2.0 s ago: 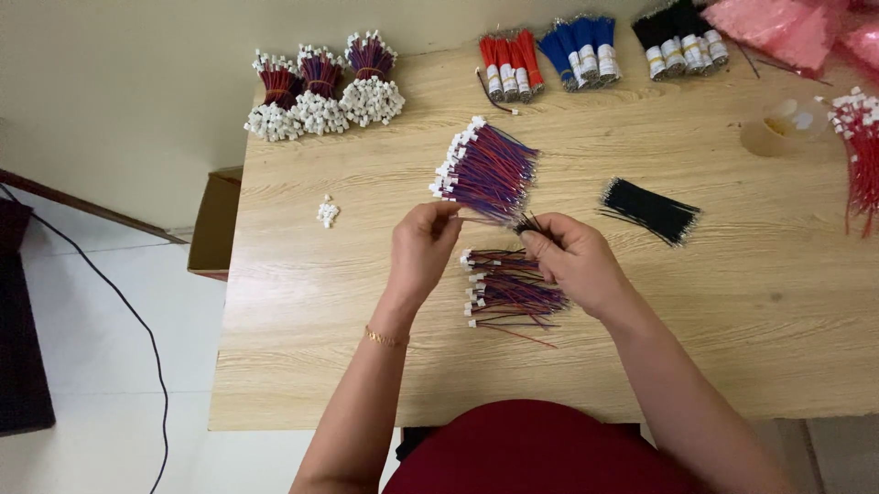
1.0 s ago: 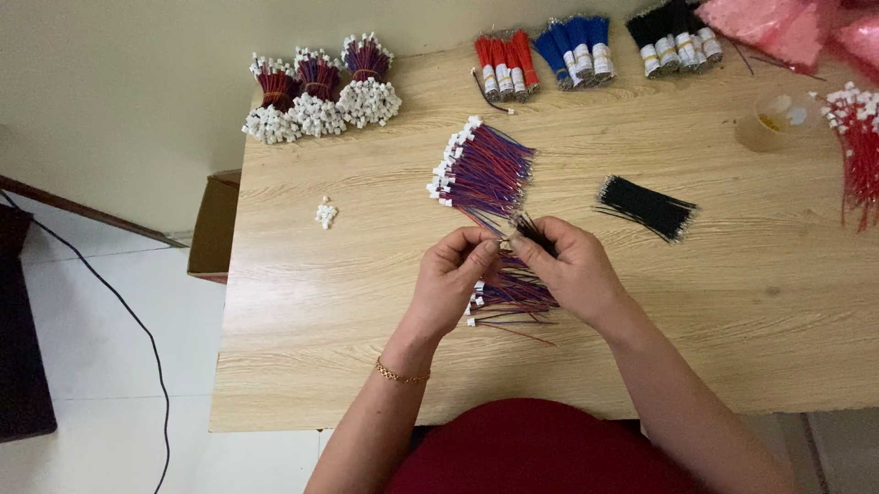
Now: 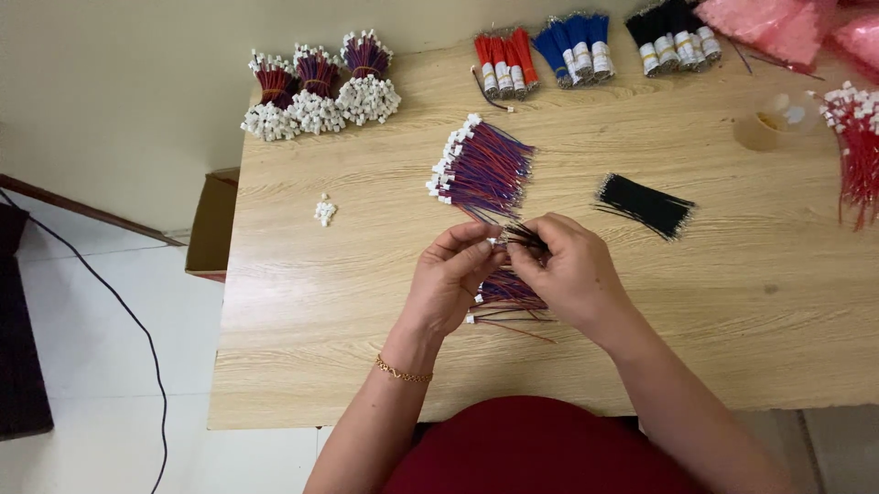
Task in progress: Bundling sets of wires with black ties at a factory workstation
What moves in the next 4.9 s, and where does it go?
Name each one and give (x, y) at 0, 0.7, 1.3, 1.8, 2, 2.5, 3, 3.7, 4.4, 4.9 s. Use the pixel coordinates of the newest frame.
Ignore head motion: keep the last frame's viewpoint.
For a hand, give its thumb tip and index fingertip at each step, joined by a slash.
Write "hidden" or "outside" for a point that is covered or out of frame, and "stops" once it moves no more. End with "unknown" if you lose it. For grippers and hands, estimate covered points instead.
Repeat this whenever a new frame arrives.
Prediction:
bunch of black wires: (530, 240) (532, 238) (531, 242) (524, 251) (536, 216) (529, 219) (524, 226) (528, 245) (537, 230) (531, 242)
red and blue wire set with white connector: hidden hidden hidden hidden hidden (468, 208) (478, 213) (499, 245) (505, 249) (498, 244)
left hand: (487, 246)/(484, 229) (488, 248)/(483, 234) (494, 252)/(487, 239) (498, 264)/(494, 254) (485, 252)/(483, 240) (450, 208)/(449, 199) (451, 217)/(455, 206) (487, 244)/(490, 243) (486, 245)/(492, 243) (486, 246)/(488, 228)
right hand: (511, 247)/(519, 240) (520, 245)/(519, 242) (512, 249)/(520, 244) (509, 258)/(511, 253) (526, 222)/(520, 233) (527, 226)/(525, 240) (519, 231)/(516, 231) (511, 250)/(506, 246) (519, 233)/(515, 236) (513, 241)/(517, 240)

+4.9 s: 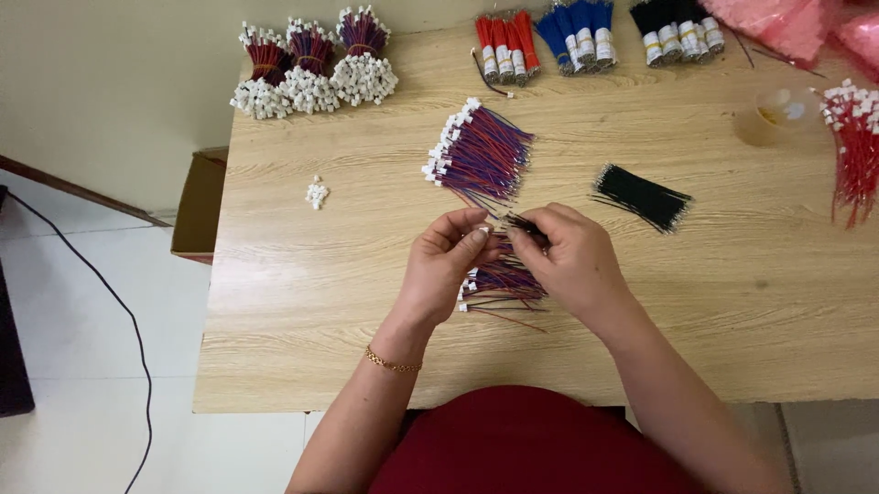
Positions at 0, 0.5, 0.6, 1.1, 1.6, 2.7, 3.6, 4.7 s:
pile of red and blue wires with white connectors: (478, 150) (478, 150) (478, 150) (478, 150) (478, 150) (484, 154) (476, 180) (479, 181)
left hand: (483, 234)/(484, 215) (487, 240)/(486, 218) (488, 240)/(486, 219) (489, 241)/(488, 224) (498, 245)/(496, 230) (460, 214)/(469, 127) (446, 167)/(443, 139) (459, 215)/(449, 207)
right hand: (510, 229)/(515, 228) (509, 237)/(516, 236) (508, 239)/(517, 236) (505, 243)/(512, 240) (505, 239)/(508, 238) (509, 245)/(511, 249) (530, 240)/(528, 241) (527, 240)/(527, 246)

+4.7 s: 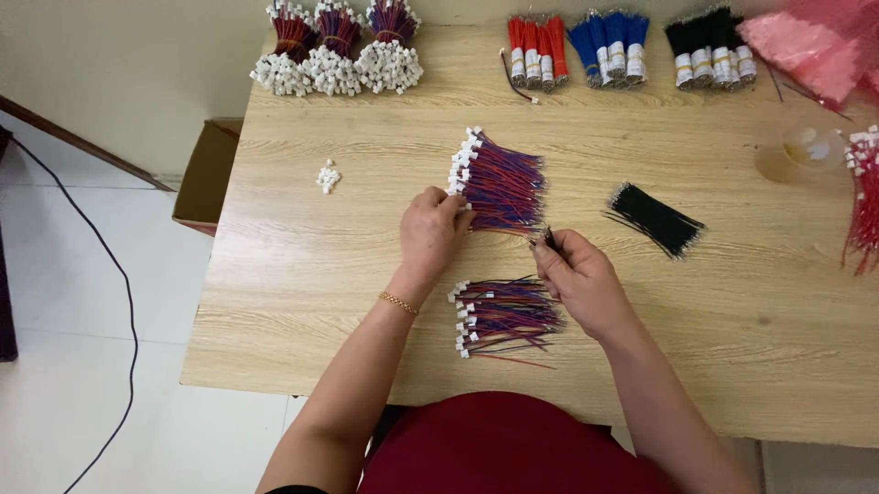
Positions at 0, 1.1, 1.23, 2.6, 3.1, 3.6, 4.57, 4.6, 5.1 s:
red and blue wire set with white connector: (492, 228) (512, 249) (509, 251) (514, 256) (512, 264) (511, 266) hidden hidden hidden
red and blue wire set with white connector: hidden hidden hidden hidden hidden (498, 226) (513, 242) stops
left hand: (470, 214)/(461, 205) (501, 247)/(503, 240) (497, 248)/(502, 244) (507, 252)/(514, 237) (490, 260)/(499, 249) (472, 213)/(472, 202) (505, 242)/(506, 230) (504, 241)/(506, 232) (496, 241)/(503, 231)
right hand: (539, 248)/(538, 253) (522, 256)/(520, 251) (520, 253)/(519, 249) (521, 258)/(531, 257) (534, 238)/(524, 251) (549, 233)/(545, 242) (524, 244)/(525, 244) stops

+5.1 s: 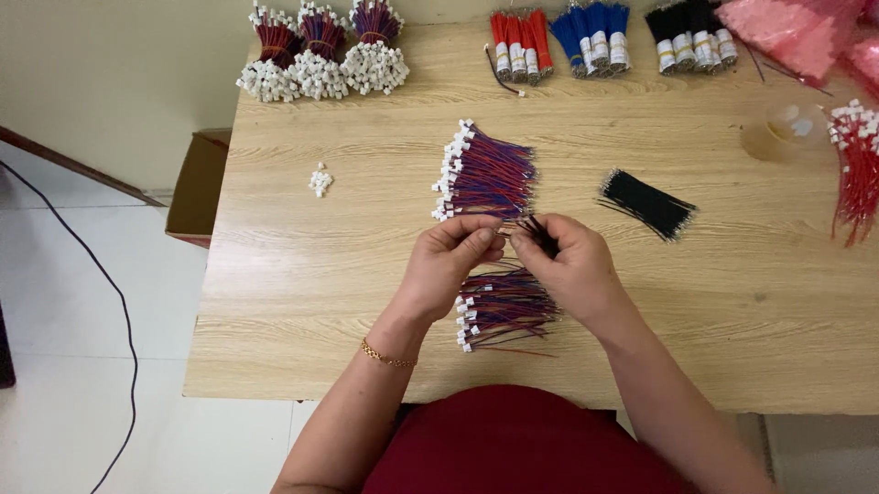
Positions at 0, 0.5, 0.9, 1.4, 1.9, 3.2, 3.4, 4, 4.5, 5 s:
bunch of black wires: (541, 237) (537, 235) (523, 241) (567, 199) (527, 219) (535, 234) (533, 236) (530, 236) (510, 243) (561, 195)
red and blue wire set with white connector: (504, 233) (502, 237) (498, 242) (499, 258) (499, 258) hidden hidden hidden hidden hidden
red and blue wire set with white connector: hidden hidden hidden hidden (473, 198) (501, 235) (499, 234) (499, 235) (491, 245) hidden
left hand: (489, 233)/(495, 224) (488, 236)/(493, 222) (488, 243)/(493, 232) (446, 207)/(438, 192) (452, 199)/(448, 191) (484, 233)/(490, 222) (483, 233)/(489, 221) (488, 235)/(491, 220) (483, 243)/(486, 232) (444, 211)/(444, 192)
right hand: (515, 239)/(520, 237) (517, 236)/(522, 236) (500, 243)/(508, 237) (558, 201)/(545, 210) (521, 225)/(519, 227) (516, 232)/(514, 230) (511, 235)/(512, 233) (511, 237)/(516, 233) (493, 243)/(495, 239) (553, 206)/(544, 196)

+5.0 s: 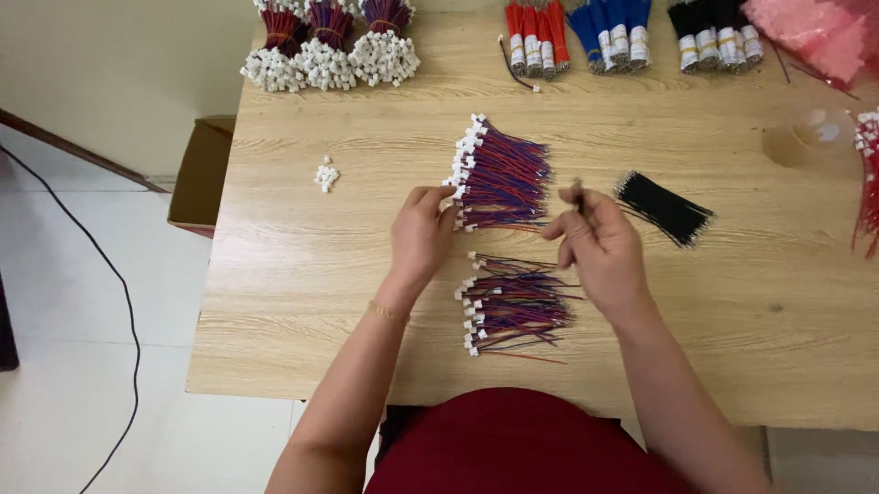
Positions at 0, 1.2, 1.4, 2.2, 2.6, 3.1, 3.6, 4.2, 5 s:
bunch of black wires: (580, 199) (552, 239) (555, 237) (553, 238) (535, 247) (600, 198) (551, 226) (542, 238) (546, 241)
red and blue wire set with white connector: hidden hidden hidden hidden hidden hidden (496, 227) (519, 234) (515, 238)
left hand: (454, 209)/(454, 190) (506, 236)/(509, 235) (500, 231)/(507, 230) (498, 230)/(509, 234) (500, 235)/(507, 242) (463, 230)/(461, 221) (472, 231)/(471, 222) (512, 232)/(514, 221) (501, 236)/(507, 219)
right hand: (570, 210)/(561, 199) (527, 242)/(527, 238) (531, 238)/(531, 237) (524, 242)/(533, 242) (512, 250)/(518, 248) (589, 203)/(572, 210) (541, 229)/(539, 234) (530, 241)/(528, 235) (529, 244)/(540, 240)

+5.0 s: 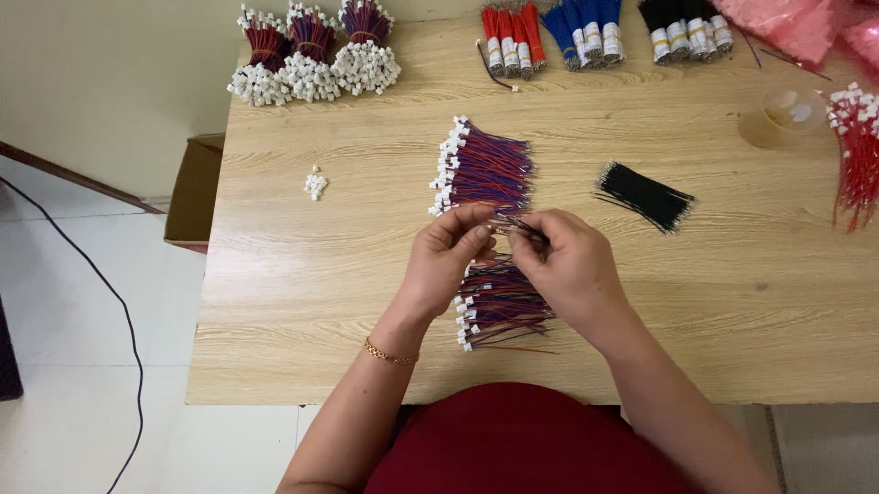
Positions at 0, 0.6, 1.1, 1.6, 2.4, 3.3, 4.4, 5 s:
bunch of black wires: (527, 231) (527, 235) (523, 239) (518, 240) (544, 212) (532, 230) (529, 234) (509, 238)
red and blue wire set with white connector: hidden hidden hidden hidden (492, 226) (497, 232) (495, 245) (491, 253)
left hand: (486, 230)/(490, 213) (484, 236)/(491, 225) (484, 239)/(491, 230) (487, 243)/(493, 236) (466, 234)/(463, 227) (482, 239)/(486, 224) (480, 247)/(486, 234) (478, 252)/(481, 242)
right hand: (511, 234)/(521, 230) (511, 238)/(519, 233) (505, 242)/(512, 237) (500, 243)/(508, 236) (535, 219)/(535, 217) (509, 235)/(513, 230) (506, 241)/(513, 238) (496, 244)/(497, 241)

